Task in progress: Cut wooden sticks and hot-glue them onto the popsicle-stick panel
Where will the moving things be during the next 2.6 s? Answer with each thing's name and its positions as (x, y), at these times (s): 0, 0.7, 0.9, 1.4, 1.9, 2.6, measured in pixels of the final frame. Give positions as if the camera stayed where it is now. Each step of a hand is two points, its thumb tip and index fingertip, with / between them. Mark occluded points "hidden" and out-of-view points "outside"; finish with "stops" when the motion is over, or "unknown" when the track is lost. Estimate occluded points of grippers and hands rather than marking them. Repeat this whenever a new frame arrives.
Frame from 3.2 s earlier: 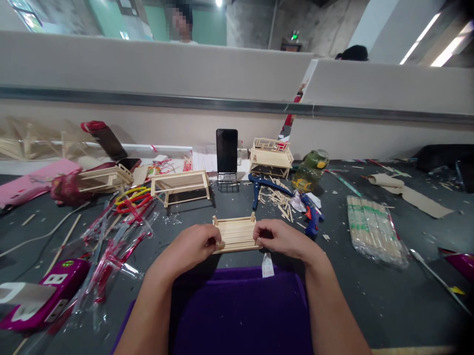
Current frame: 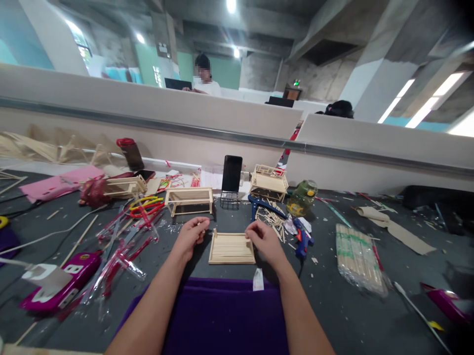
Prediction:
short wooden stick: (214, 232) (216, 231) (208, 223) (215, 224) (216, 230) (216, 230)
short wooden stick: (247, 235) (250, 228) (244, 222) (228, 223) (225, 227) (225, 227)
left hand: (210, 222)/(209, 220) (218, 226)/(217, 227) (208, 218)/(208, 221) (213, 223)/(215, 223) (207, 221)/(210, 218) (209, 222)/(210, 224)
right hand: (248, 232)/(247, 233) (252, 225)/(252, 226) (248, 217)/(248, 219) (229, 217)/(226, 217) (234, 216)/(229, 217) (231, 218)/(225, 216)

